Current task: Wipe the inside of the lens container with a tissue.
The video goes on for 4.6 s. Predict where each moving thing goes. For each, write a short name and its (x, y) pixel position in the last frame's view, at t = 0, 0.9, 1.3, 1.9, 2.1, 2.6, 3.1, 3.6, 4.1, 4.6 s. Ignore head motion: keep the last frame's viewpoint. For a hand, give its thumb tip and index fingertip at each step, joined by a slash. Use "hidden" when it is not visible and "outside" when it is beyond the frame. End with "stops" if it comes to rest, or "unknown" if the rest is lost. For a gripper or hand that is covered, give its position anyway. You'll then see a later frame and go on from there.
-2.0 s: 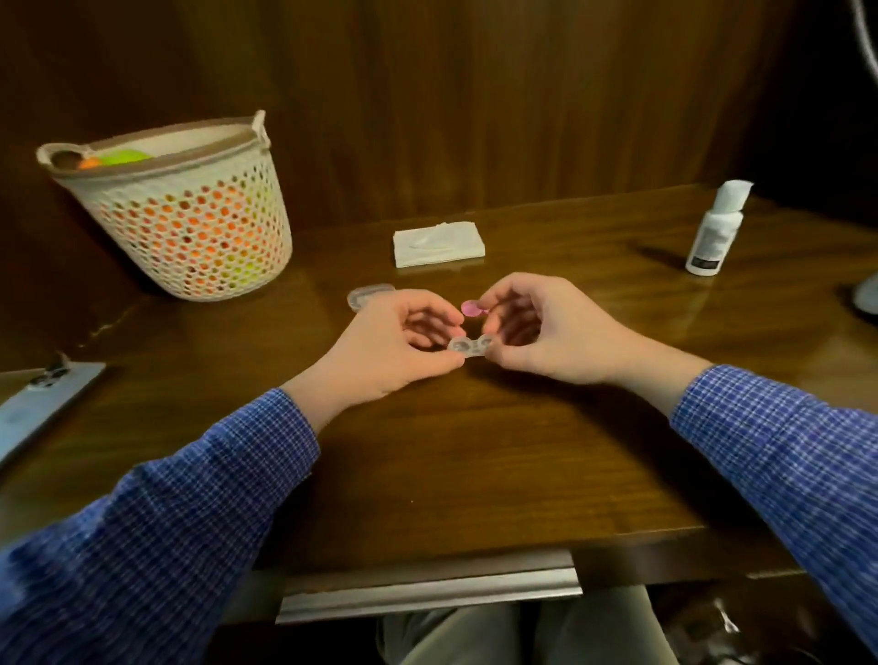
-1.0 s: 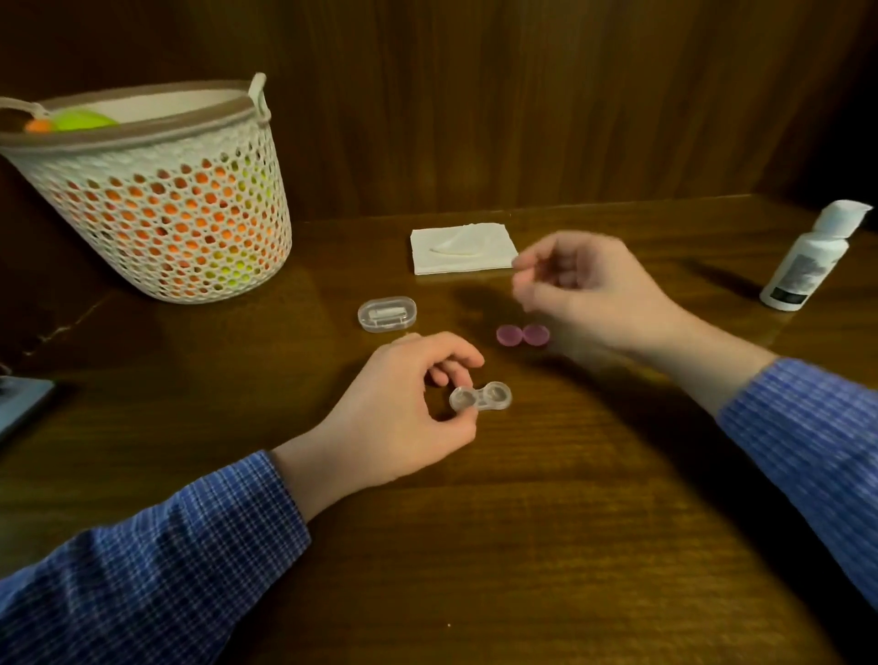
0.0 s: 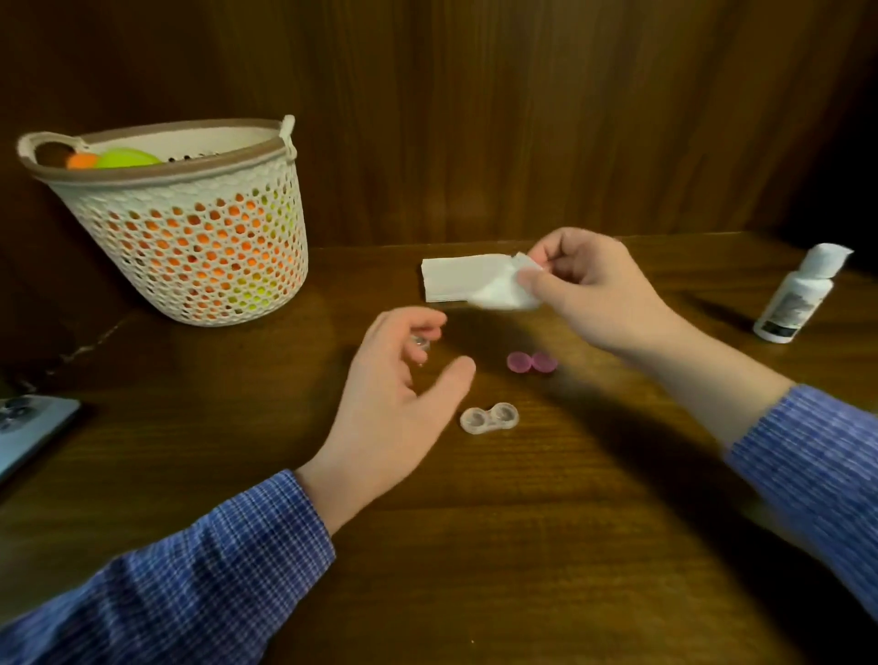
clear double-well contact lens case: (490, 418) (490, 418) (490, 418) (490, 418) (490, 418) (490, 418) (484, 420) (488, 403) (488, 367) (491, 373)
small folded white tissue: (506, 285) (506, 379) (505, 356) (510, 377) (512, 382) (527, 388) (521, 414) (526, 399) (528, 376) (526, 378)
left hand: (468, 359)/(450, 310) (496, 365)/(505, 368) (493, 363)/(506, 366) (492, 376)/(486, 342) (488, 387)/(495, 364) (496, 437)/(492, 372) (491, 430)/(505, 412) (489, 416)/(503, 392) (490, 396)/(506, 371) (487, 381)/(519, 384)
right hand: (520, 272)/(524, 277) (522, 377)/(524, 377) (529, 366)/(516, 371) (514, 383)/(508, 370) (514, 383)/(507, 379) (520, 387)/(507, 375) (504, 432)/(491, 418) (500, 414)/(492, 407) (508, 388)/(494, 386) (513, 381)/(503, 371)

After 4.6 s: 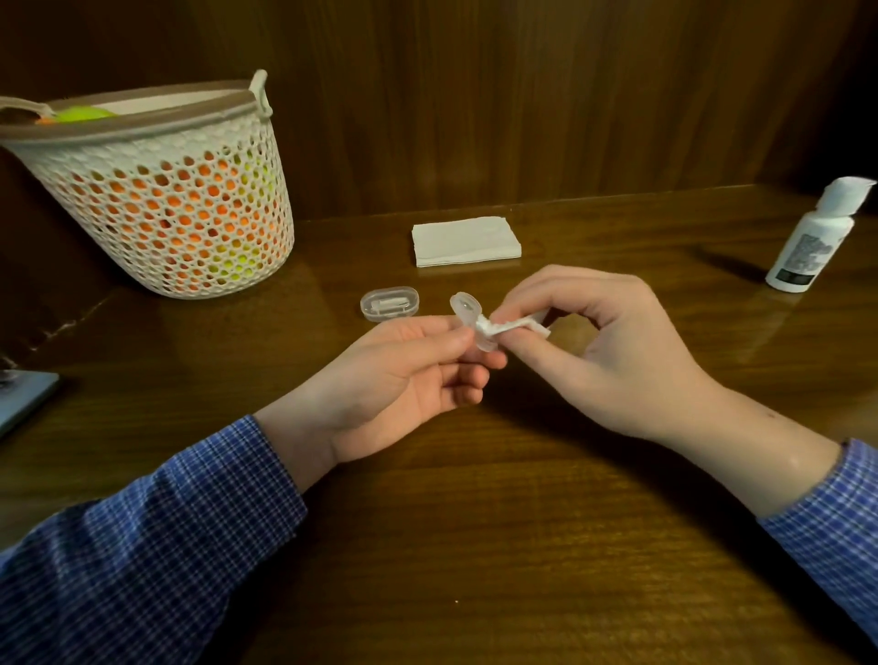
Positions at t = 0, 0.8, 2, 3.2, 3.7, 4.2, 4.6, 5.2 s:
clear double-well contact lens case: (475, 322) (486, 330) (481, 343) (479, 332) (477, 321) (475, 314) (475, 326) (486, 340)
small folded white tissue: (513, 326) (518, 346) (517, 367) (506, 349) (518, 339) (516, 329) (501, 337) (518, 351)
left hand: (472, 332)/(507, 335) (474, 351)/(510, 359) (477, 363)/(505, 377) (476, 339)/(512, 346) (477, 350)/(497, 329) (476, 340)/(498, 340) (477, 334)/(508, 343) (479, 352)/(517, 363)
right hand: (499, 330)/(488, 321) (481, 362)/(485, 364) (498, 375)/(473, 362) (509, 346)/(482, 337) (489, 349)/(474, 351) (506, 331)/(487, 340) (501, 342)/(477, 325) (500, 359)/(483, 364)

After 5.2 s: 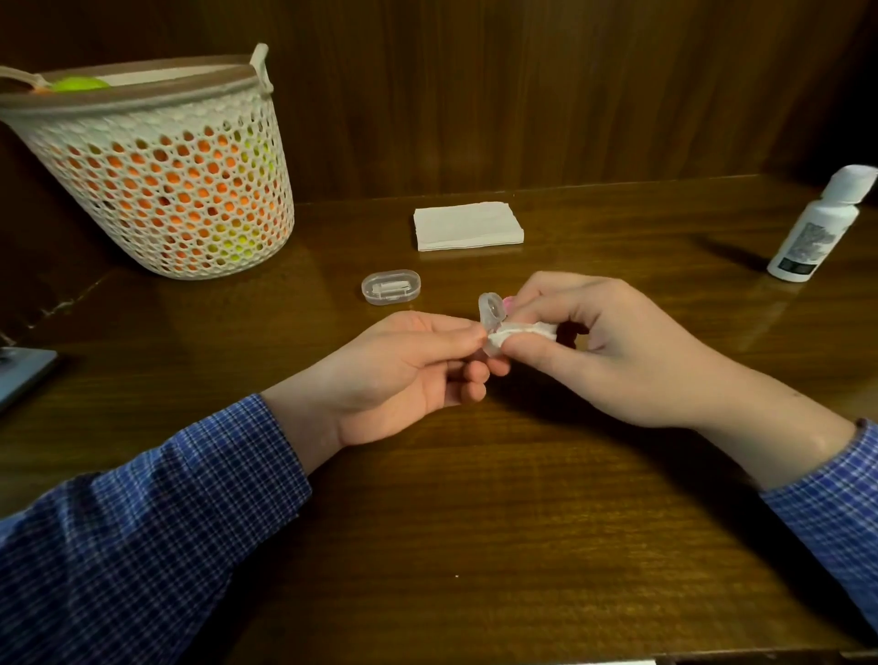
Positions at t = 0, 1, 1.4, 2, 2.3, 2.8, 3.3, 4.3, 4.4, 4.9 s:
clear double-well contact lens case: (491, 319) (491, 316) (499, 327) (494, 325) (492, 329) (491, 318) (493, 329) (491, 339) (489, 346) (496, 345)
small folded white tissue: (521, 333) (530, 335) (531, 343) (529, 337) (529, 334) (530, 322) (529, 338) (539, 325) (535, 328) (534, 310)
left hand: (481, 335)/(520, 346) (491, 340)/(519, 354) (492, 359)/(513, 354) (488, 359)/(510, 358) (490, 364)/(511, 356) (488, 352)/(511, 338) (485, 364)/(510, 363) (477, 301)/(504, 344) (485, 316)/(507, 353) (481, 344)/(506, 319)
right hand: (503, 341)/(485, 347) (508, 346)/(513, 322) (493, 354)/(514, 323) (496, 355)/(511, 313) (493, 348)/(528, 287) (495, 337)/(513, 299) (494, 349)/(511, 343) (505, 328)/(503, 320) (502, 333)/(498, 319) (491, 308)/(510, 313)

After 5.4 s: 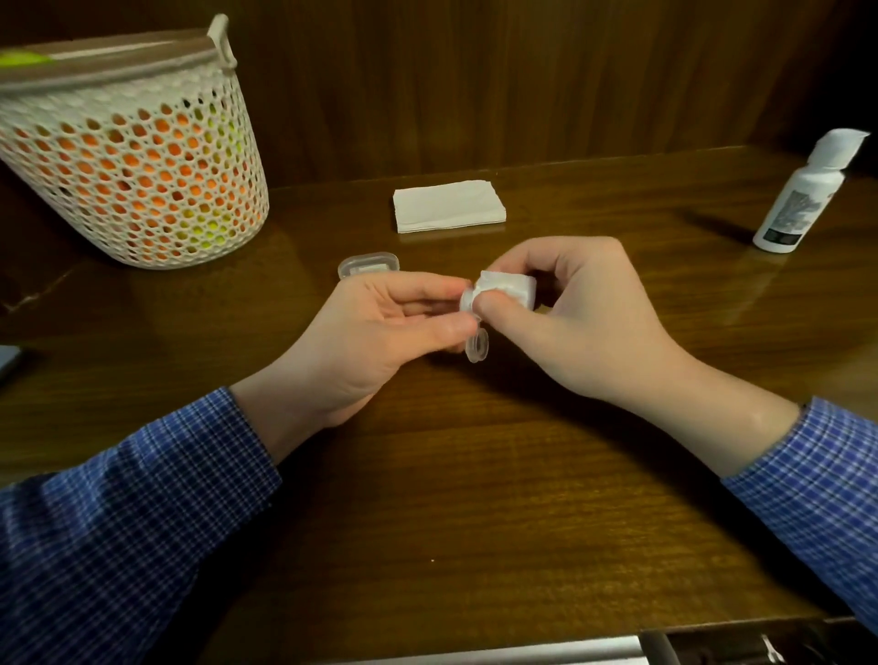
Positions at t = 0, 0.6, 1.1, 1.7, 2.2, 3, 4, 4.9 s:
clear double-well contact lens case: (475, 329) (472, 312) (450, 282) (453, 293) (460, 299) (463, 315) (455, 298) (451, 296)
small folded white tissue: (505, 289) (502, 294) (512, 269) (521, 255) (511, 270) (503, 306) (501, 300) (492, 323)
left hand: (459, 327)/(481, 285) (470, 323)/(470, 263) (439, 282)/(450, 248) (443, 290)/(458, 267) (448, 297)/(463, 272) (465, 330)/(476, 293) (447, 296)/(464, 273) (448, 304)/(463, 277)
right hand: (465, 291)/(473, 282) (459, 299)/(469, 312) (489, 287)/(491, 278) (504, 272)/(497, 260) (485, 291)/(487, 279) (471, 327)/(486, 320) (480, 306)/(468, 290) (465, 340)/(449, 322)

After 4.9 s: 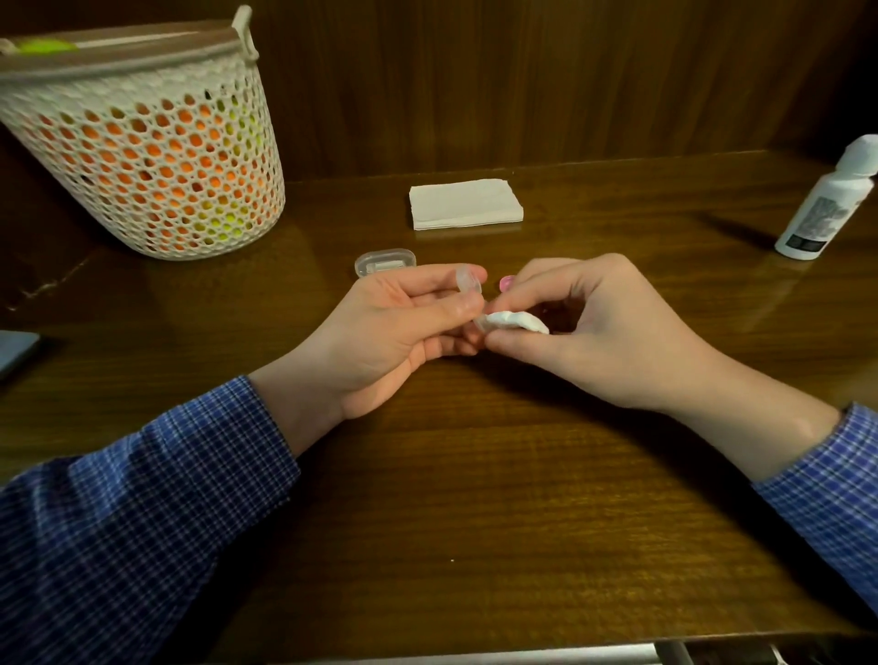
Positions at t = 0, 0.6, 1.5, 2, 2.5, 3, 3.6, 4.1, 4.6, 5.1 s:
clear double-well contact lens case: (472, 293) (472, 281) (488, 297) (491, 305) (484, 294) (494, 312) (488, 285) (473, 309) (470, 291) (472, 287)
small folded white tissue: (514, 322) (522, 307) (532, 306) (527, 298) (512, 293) (521, 284) (523, 279) (512, 322) (519, 292) (514, 300)
left hand: (470, 302)/(484, 275) (472, 295)/(476, 249) (468, 305)/(506, 278) (471, 317)/(500, 293) (476, 318)/(493, 273) (475, 306)/(494, 266) (476, 307)/(480, 252) (471, 296)/(499, 305) (468, 290)/(495, 274) (469, 297)/(489, 275)
right hand: (486, 339)/(471, 320) (484, 315)/(477, 311) (516, 304)/(496, 286) (492, 299)/(485, 291) (482, 302)/(473, 292) (491, 291)/(481, 308) (490, 282)/(479, 289) (491, 324)/(476, 318) (499, 299)/(477, 287) (487, 313)/(476, 317)

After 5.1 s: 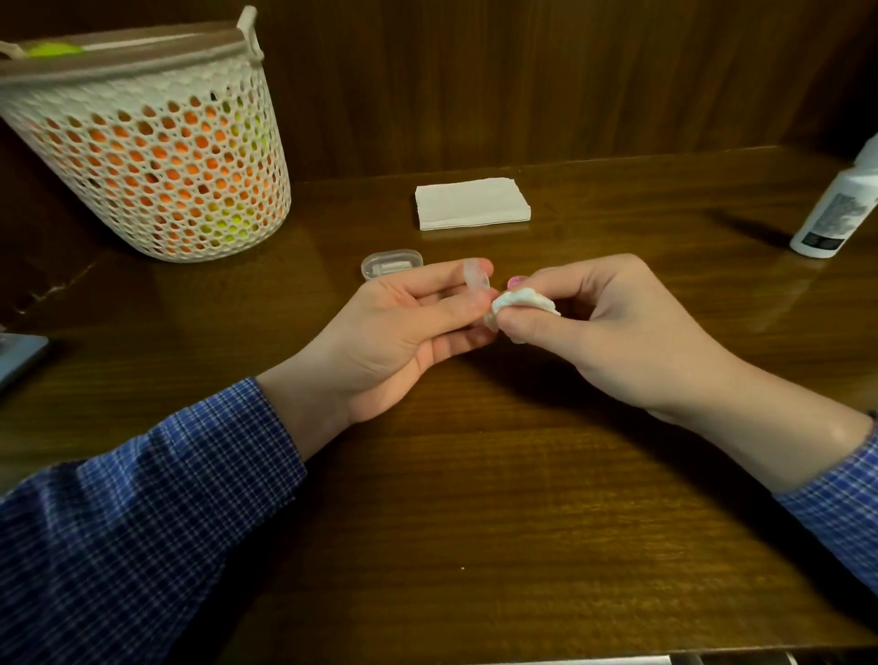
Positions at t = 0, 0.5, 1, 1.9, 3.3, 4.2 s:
clear double-well contact lens case: (480, 288) (481, 292) (490, 301) (488, 302) (507, 309) (505, 329)
small folded white tissue: (524, 302) (530, 295) (527, 307) (539, 295) (545, 291) (541, 320)
left hand: (477, 299)/(497, 276) (478, 289)/(508, 272) (484, 299)/(521, 294) (480, 299)/(508, 286) (496, 322)/(509, 268) (496, 304)/(528, 283)
right hand: (497, 315)/(486, 320) (509, 305)/(488, 293) (507, 323)/(486, 327) (516, 299)/(499, 314) (514, 284)/(513, 286) (521, 327)/(506, 325)

